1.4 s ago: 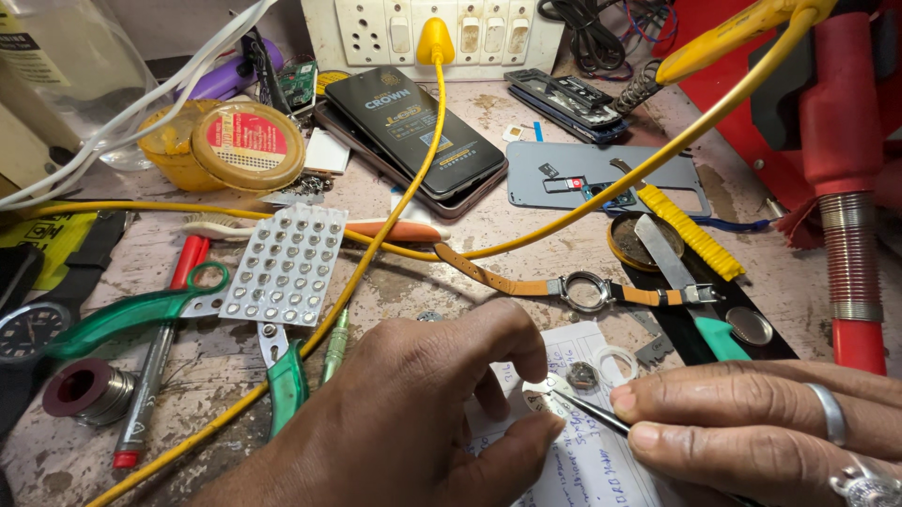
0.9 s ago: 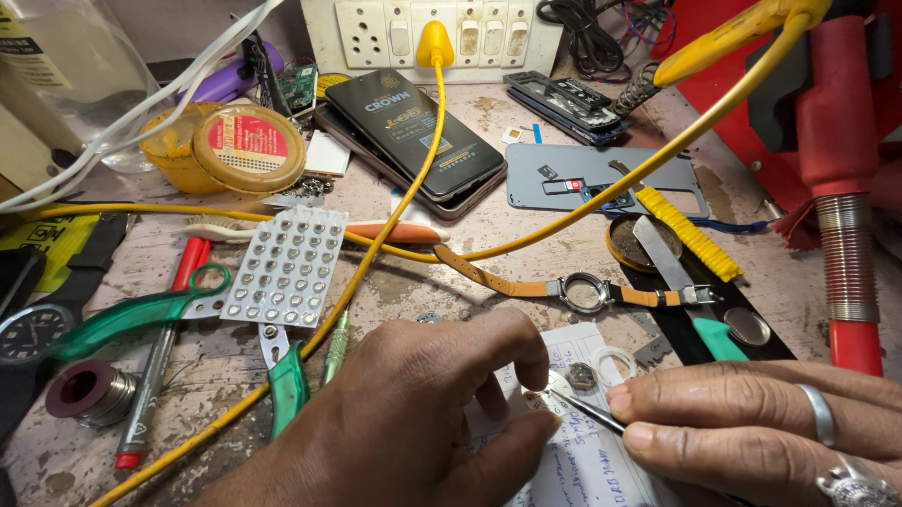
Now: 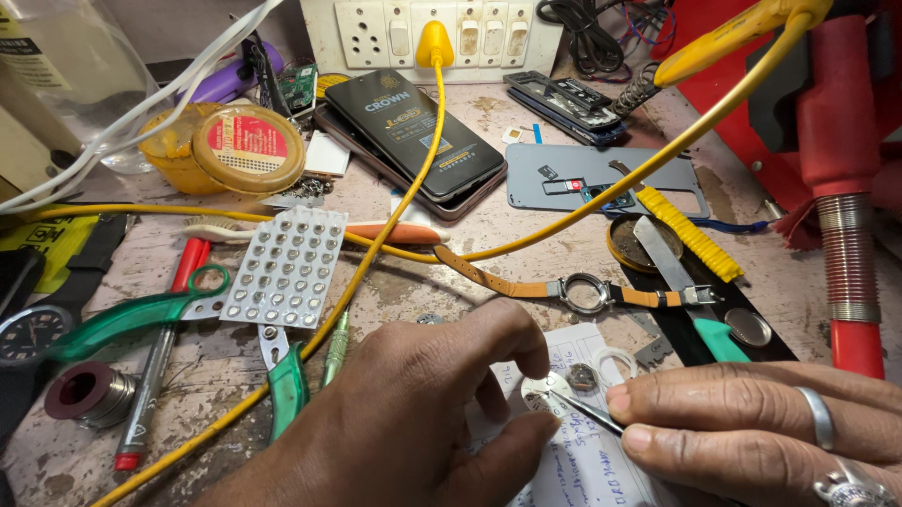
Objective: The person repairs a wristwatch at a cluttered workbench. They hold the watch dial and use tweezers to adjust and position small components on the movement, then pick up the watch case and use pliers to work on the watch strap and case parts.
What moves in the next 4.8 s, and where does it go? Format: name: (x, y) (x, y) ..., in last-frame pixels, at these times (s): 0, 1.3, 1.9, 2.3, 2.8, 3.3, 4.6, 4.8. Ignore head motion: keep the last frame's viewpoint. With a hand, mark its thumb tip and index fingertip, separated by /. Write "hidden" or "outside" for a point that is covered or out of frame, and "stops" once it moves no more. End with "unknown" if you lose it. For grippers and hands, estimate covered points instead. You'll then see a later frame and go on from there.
small round white watch dial: (547, 394) (543, 391) (528, 403) stops
black metal tweezers: (605, 421) (601, 420) (596, 431) stops
left hand: (551, 426)/(530, 375) (545, 427)/(532, 360) (510, 447)/(530, 305) (518, 464)/(505, 366) (528, 448)/(510, 381) (528, 443)/(513, 379) stops
right hand: outside/(631, 440) outside/(622, 444) outside/(610, 459) outside/(600, 473) outside/(608, 469) outside/(610, 467) (684, 502)/(615, 462) (684, 499)/(614, 461)

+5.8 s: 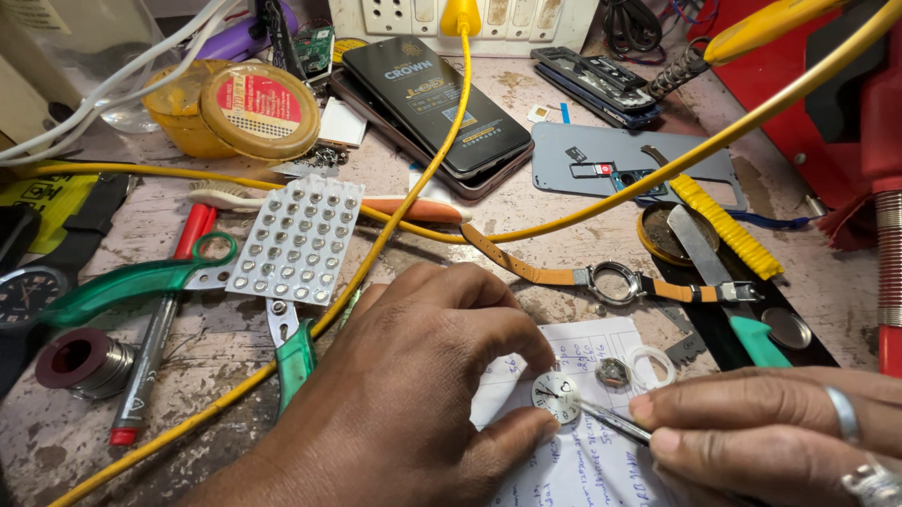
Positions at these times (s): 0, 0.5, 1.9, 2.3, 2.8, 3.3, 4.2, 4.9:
black metal tweezers: (630, 428) (647, 354) (657, 385) (652, 392) (648, 389) (645, 387) stops
right hand: (700, 496)/(661, 441) (680, 416)/(640, 363) (665, 430)/(603, 393) (681, 464)/(605, 409) (661, 449)/(597, 398) stops

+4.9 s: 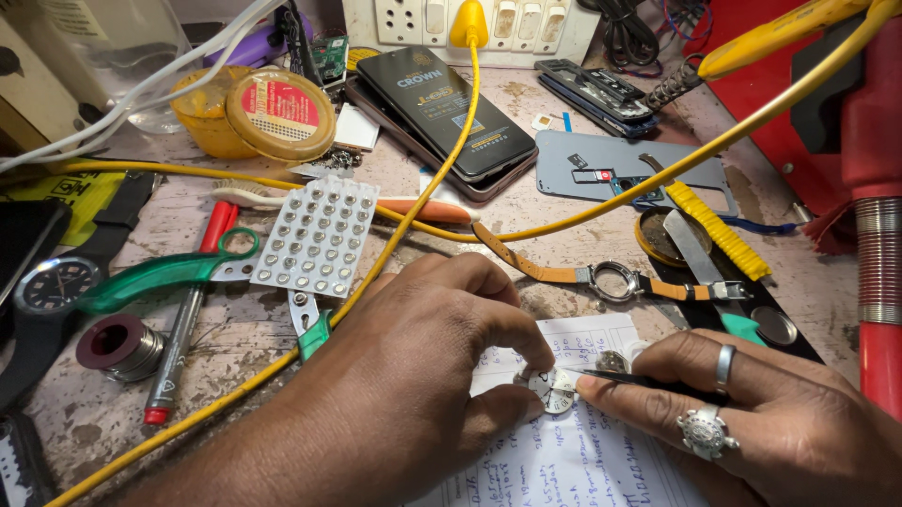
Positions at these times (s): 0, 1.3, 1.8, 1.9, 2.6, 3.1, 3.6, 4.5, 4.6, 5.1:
small round white watch dial: (551, 390) (550, 390) (547, 389) (547, 390) (562, 393) (562, 393) (562, 393) (617, 396) (616, 393) (623, 378)
black metal tweezers: (638, 380) (638, 383) (661, 338) (659, 342) (712, 361) (715, 321) (716, 311) (712, 359) (711, 352) (729, 359)
left hand: (532, 418)/(534, 375) (530, 418)/(536, 375) (530, 431)/(544, 363) (530, 430)/(544, 375) (530, 418)/(526, 365) (566, 439)/(538, 359) (564, 437)/(496, 320) (629, 445)/(622, 349) (636, 450)/(626, 338) (616, 423)/(606, 352)
right hand: (662, 440)/(590, 390) (653, 443)/(588, 390) (664, 368)/(639, 327) (652, 383)/(631, 335) (660, 404)/(647, 315) (691, 359)/(678, 251) (694, 356)/(682, 250) (656, 411)/(640, 327) (657, 406)/(642, 327) (657, 409)/(659, 323)

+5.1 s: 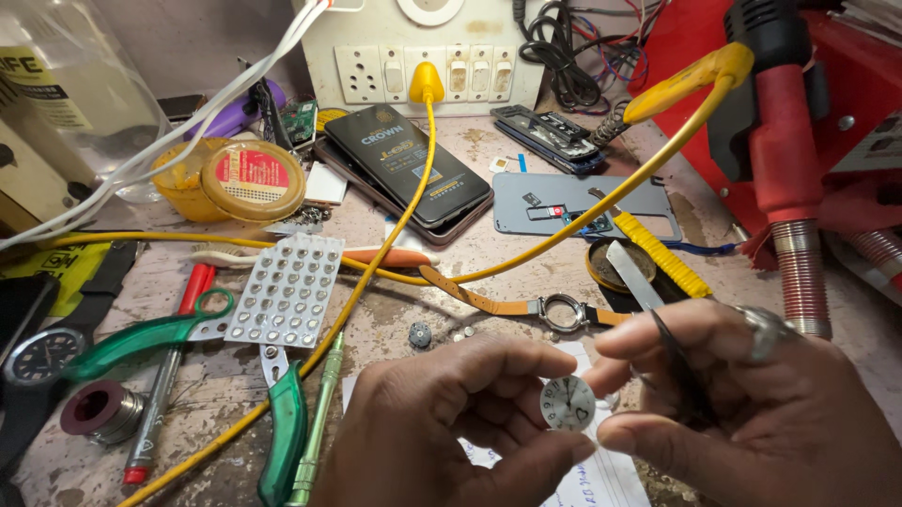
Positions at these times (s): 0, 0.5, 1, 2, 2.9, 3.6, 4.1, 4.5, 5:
black metal tweezers: (682, 376) (700, 389) (691, 384) (673, 379) (677, 378) (682, 380) (672, 376) stops
left hand: (574, 448)/(564, 378) (582, 455)/(566, 387) (573, 441)/(557, 376) (581, 455)/(556, 384) (581, 458)/(562, 394) (574, 462)/(558, 388) (578, 456)/(557, 390) (583, 466)/(551, 399) (582, 464)/(555, 397)
right hand: (621, 429)/(616, 345) (636, 431)/(643, 368) (632, 418)/(636, 350) (620, 409)/(618, 348) (627, 418)/(624, 343) (626, 427)/(620, 338) (630, 414)/(618, 325) stops

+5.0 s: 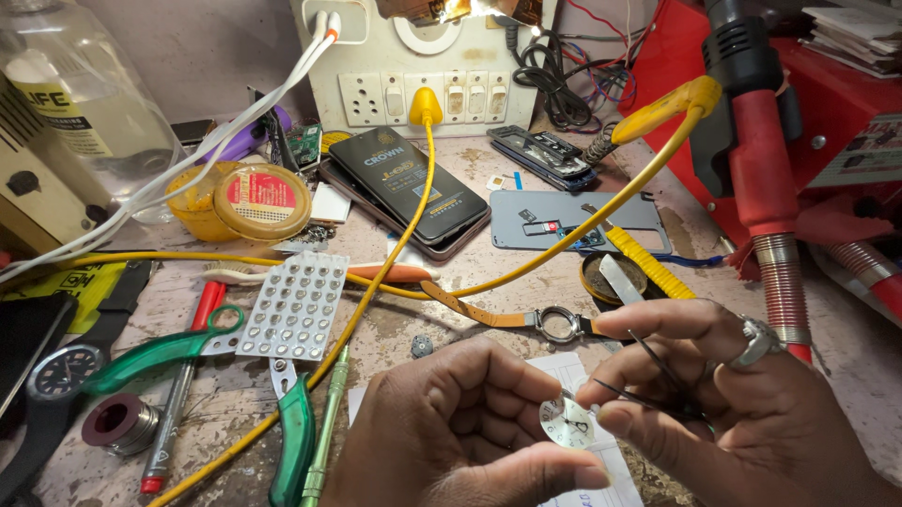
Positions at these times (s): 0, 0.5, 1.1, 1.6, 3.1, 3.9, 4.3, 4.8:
small round white watch dial: (568, 422) (568, 423) (569, 423) (550, 394) (568, 410) stops
black metal tweezers: (667, 387) (666, 385) (668, 384) (678, 316) (620, 351) (667, 386) (673, 391) (673, 392)
left hand: (579, 470)/(552, 406) (581, 471)/(557, 406) (579, 468)/(554, 397) (568, 442)/(533, 373) (568, 456)/(562, 378) (563, 446)/(566, 381) (565, 449)/(552, 378) (566, 450)/(535, 367)
right hand: (621, 421)/(613, 335) (617, 418)/(611, 334) (621, 418)/(613, 331) (665, 352)/(657, 262) (623, 422)/(618, 393) (618, 423)/(615, 400) stops

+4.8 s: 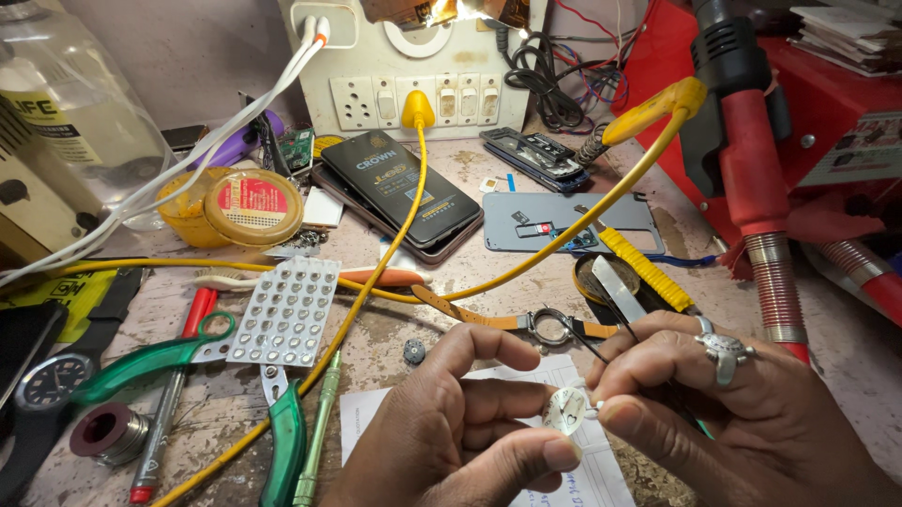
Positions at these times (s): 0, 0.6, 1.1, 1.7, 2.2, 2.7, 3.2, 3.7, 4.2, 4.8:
small round white watch dial: (565, 410) (565, 410) (567, 411) (578, 428) (554, 383) (549, 377) (554, 391) stops
black metal tweezers: (668, 392) (669, 391) (617, 350) (693, 340) (777, 329) (687, 392) (634, 409) (631, 415) (624, 418) (621, 420)
left hand: (561, 452)/(530, 369) (559, 451)/(535, 363) (563, 463)/(564, 367) (560, 478)/(575, 396) (556, 421)/(548, 361) (544, 408)/(541, 354) (552, 422)/(549, 365) (553, 426)/(551, 368) stops
right hand: (609, 420)/(614, 398) (610, 423)/(614, 406) (630, 405)/(620, 395) (643, 386)/(623, 376) (721, 351)/(704, 300) (761, 432)/(736, 387) outside/(701, 424) (723, 441)/(680, 401) outside/(690, 451) outside/(674, 459)

